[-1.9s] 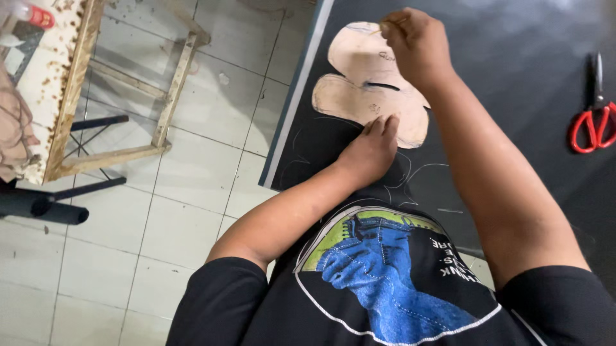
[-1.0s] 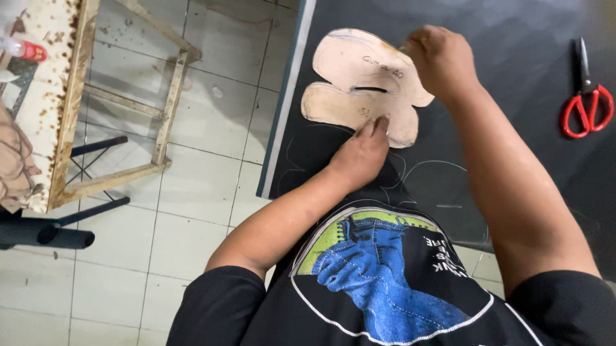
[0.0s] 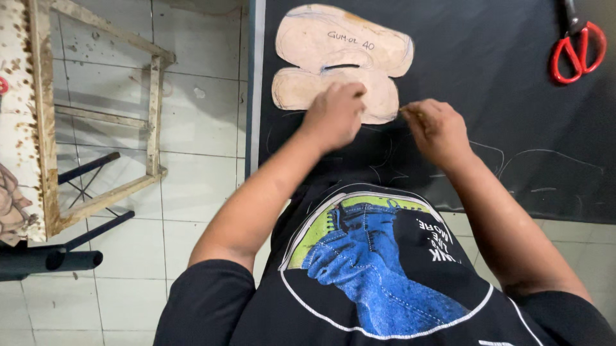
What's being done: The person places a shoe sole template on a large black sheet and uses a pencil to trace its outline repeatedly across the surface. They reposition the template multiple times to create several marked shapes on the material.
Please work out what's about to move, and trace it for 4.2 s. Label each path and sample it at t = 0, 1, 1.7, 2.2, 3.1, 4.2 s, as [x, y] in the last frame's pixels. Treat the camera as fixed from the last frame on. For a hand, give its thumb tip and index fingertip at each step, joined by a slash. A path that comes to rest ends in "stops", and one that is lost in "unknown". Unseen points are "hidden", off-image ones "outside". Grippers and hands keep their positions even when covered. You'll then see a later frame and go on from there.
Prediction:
beige shoe sole template: [341, 65] [341, 65] [341, 65] [330, 54] [432, 62] [441, 67]
thin yellow pencil: [406, 109] [339, 62] [339, 62] [408, 86] [503, 109] [504, 114]
left hand: [354, 115]/[359, 112] [348, 111]/[356, 101] [343, 113]/[357, 99] [345, 114]/[352, 98] [387, 113]/[385, 93] [389, 113]/[386, 93]
right hand: [405, 113]/[407, 110] [349, 61]/[347, 59] [339, 62]/[341, 57] [387, 93]/[393, 91] [485, 110]/[498, 102] [482, 124]/[497, 101]

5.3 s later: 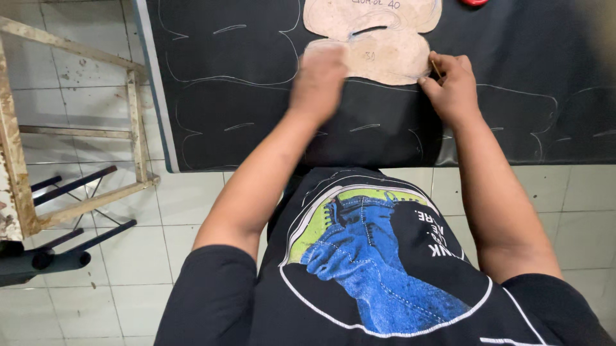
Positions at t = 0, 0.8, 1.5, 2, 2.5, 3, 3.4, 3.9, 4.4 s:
beige shoe sole template: [371, 30] [388, 23] stops
thin yellow pencil: [436, 68] [363, 69] hidden hidden outside [459, 19] [450, 70] [414, 48] [386, 14]
left hand: [342, 74]/[345, 70] [403, 103]/[400, 76] [407, 96]/[414, 74] [407, 91]/[407, 66] [400, 87]/[402, 59] [400, 84]/[401, 66] [403, 53]/[402, 56] [396, 37]/[400, 50] [389, 69]/[394, 59]
right hand: [423, 80]/[434, 57] [359, 70]/[360, 69] [340, 25]/[340, 25] outside outside [465, 14]/[463, 13] [447, 68]/[449, 67] [411, 53]/[408, 51] [394, 6]/[391, 9]

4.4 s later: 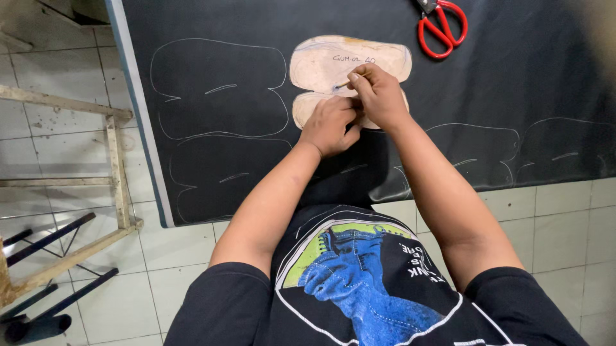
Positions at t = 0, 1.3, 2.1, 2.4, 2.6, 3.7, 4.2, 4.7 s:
beige shoe sole template: [350, 83] [424, 83] [491, 93] [464, 77] [447, 70] [450, 72] stops
thin yellow pencil: [348, 83] hidden [541, 137] [532, 108] [531, 95] [540, 102] [545, 104] [545, 107]
red-handled scissors: [433, 11] [433, 11] [447, 4] outside [436, 2] stops
left hand: [357, 126]/[360, 117] [348, 117]/[342, 85] [426, 69]/[432, 39] [388, 61]/[384, 32] [382, 84]/[372, 56] [418, 121]/[414, 102] [421, 122]/[417, 104] [423, 122]/[418, 108]
right hand: [354, 77]/[352, 79] [462, 118]/[469, 120] [522, 135]/[524, 137] [513, 112]/[513, 107] [509, 100]/[515, 92] [518, 107]/[524, 94] [523, 109]/[528, 95] [523, 110]/[529, 97]

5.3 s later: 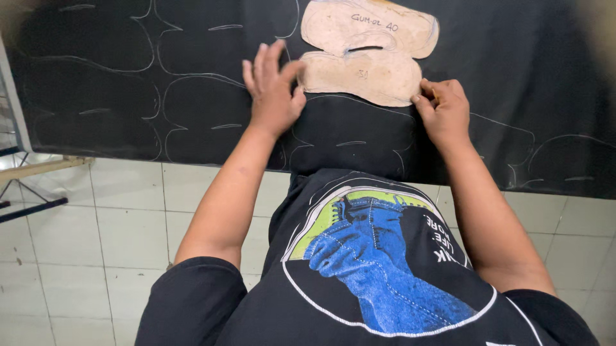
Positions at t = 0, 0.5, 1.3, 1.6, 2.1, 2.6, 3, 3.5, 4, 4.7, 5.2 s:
thin yellow pencil: [434, 97] hidden hidden [311, 42] [362, 17] outside [436, 36] [428, 89] [387, 70] [379, 22] [379, 25]
left hand: [298, 93]/[303, 79] [388, 107]/[381, 82] [384, 115]/[387, 103] [382, 108]/[386, 87] [376, 99]/[376, 79] [380, 93]/[381, 82] [377, 96]/[382, 83] [384, 75]/[384, 77] [383, 50]/[380, 69] [376, 85]/[379, 73] [371, 88]/[376, 75]
right hand: [415, 98]/[423, 84] [387, 65]/[389, 65] [309, 79]/[307, 76] [304, 42]/[306, 41] outside outside [434, 32]/[436, 33] [426, 86]/[428, 87] [381, 71]/[381, 67] [379, 19]/[376, 23] [376, 25]/[376, 25]

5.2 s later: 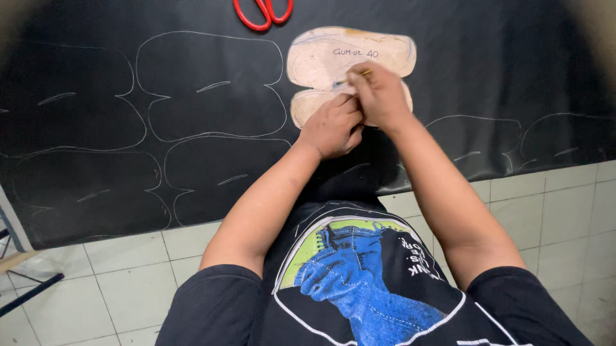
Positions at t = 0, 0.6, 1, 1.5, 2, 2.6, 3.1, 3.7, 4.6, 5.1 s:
beige shoe sole template: [351, 80] [334, 80] [429, 47] [409, 62] [409, 63] [412, 67] [415, 69] [414, 68] [457, 84] [457, 84]
thin yellow pencil: [356, 76] [390, 96] [489, 75] [477, 88] [475, 91] [478, 98] [477, 100] [473, 96] [417, 110] [422, 82]
left hand: [360, 130]/[362, 119] [340, 131]/[345, 104] [302, 113]/[297, 94] [370, 113]/[361, 94] [371, 112]/[364, 96] [371, 115]/[364, 100] [370, 115]/[363, 100] [411, 110]/[412, 108] [444, 121]/[443, 104] [442, 117]/[439, 97]
right hand: [354, 77]/[353, 76] [376, 107]/[386, 107] [467, 81]/[483, 79] [461, 90]/[469, 81] [456, 102]/[465, 84] [459, 106]/[466, 87] [459, 107]/[467, 89] [460, 106]/[469, 89] [414, 114]/[413, 111] [420, 78]/[421, 76]

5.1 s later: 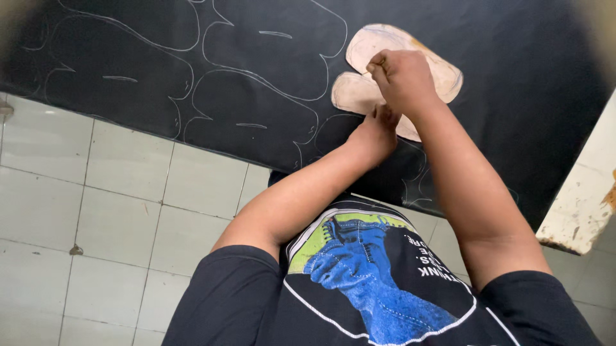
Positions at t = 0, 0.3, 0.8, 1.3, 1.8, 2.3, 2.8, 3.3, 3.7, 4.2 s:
beige shoe sole template: [397, 83] [397, 83] [397, 83] [397, 83] [397, 83] [397, 83] [397, 83] [397, 83] [404, 89] [515, 139]
thin yellow pencil: [370, 71] [358, 36] [446, 60] [441, 107] [420, 145] [428, 113] [412, 85] [431, 115] [443, 135] [560, 174]
left hand: [389, 132]/[394, 111] [385, 132]/[389, 112] [379, 136]/[379, 120] [377, 135]/[383, 113] [390, 111]/[388, 116] [389, 108]/[392, 111] [385, 128]/[406, 114] [381, 128]/[399, 113] [381, 128]/[399, 105] [445, 157]/[448, 133]
right hand: [368, 65]/[370, 64] [356, 38]/[358, 38] [446, 57]/[449, 55] [440, 105]/[442, 104] [416, 145]/[419, 145] [418, 109]/[413, 109] [419, 84]/[415, 85] [427, 93]/[426, 94] [431, 135]/[436, 142] [536, 176]/[551, 173]

